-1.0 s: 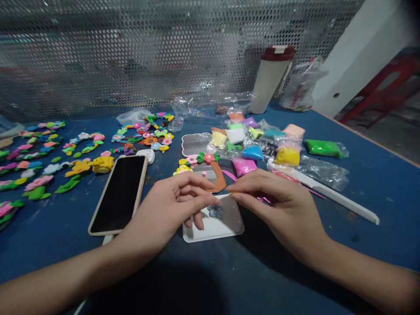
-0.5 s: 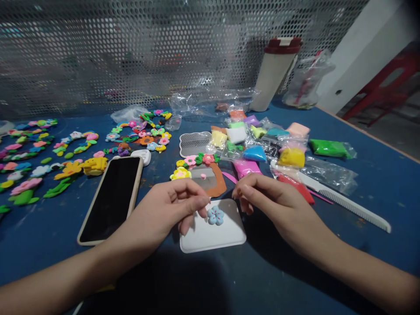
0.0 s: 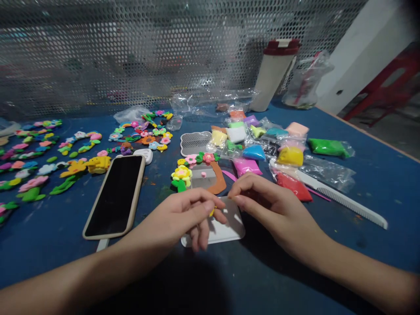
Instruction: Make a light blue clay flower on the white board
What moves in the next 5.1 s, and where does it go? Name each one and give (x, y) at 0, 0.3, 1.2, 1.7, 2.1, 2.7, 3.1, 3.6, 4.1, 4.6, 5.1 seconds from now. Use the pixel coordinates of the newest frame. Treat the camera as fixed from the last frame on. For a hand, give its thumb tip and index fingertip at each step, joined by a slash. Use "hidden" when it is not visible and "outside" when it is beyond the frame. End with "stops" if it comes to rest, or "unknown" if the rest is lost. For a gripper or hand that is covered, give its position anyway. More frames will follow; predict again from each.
small yellow clay piece: (212, 213) (226, 216) (226, 222) (223, 222) (221, 221) (217, 213) (219, 210) (227, 221) (231, 202) (235, 187) (233, 194)
left hand: (220, 204)/(223, 213) (231, 223)/(226, 219) (226, 218)/(224, 228) (229, 218)/(226, 232) (227, 228)/(223, 225) (222, 215)/(225, 216) (223, 212)/(219, 219) (228, 224)/(217, 222) (206, 209)/(201, 216) (200, 202)/(204, 203) (198, 213)/(193, 226)
right hand: (233, 197)/(231, 204) (231, 215)/(226, 218) (237, 218)/(212, 208) (228, 222)/(212, 208) (225, 218)/(215, 209) (232, 206)/(221, 207) (233, 205)/(222, 206) (222, 227)/(218, 225) (236, 177)/(240, 188) (228, 190)/(231, 192) (229, 191)/(236, 205)

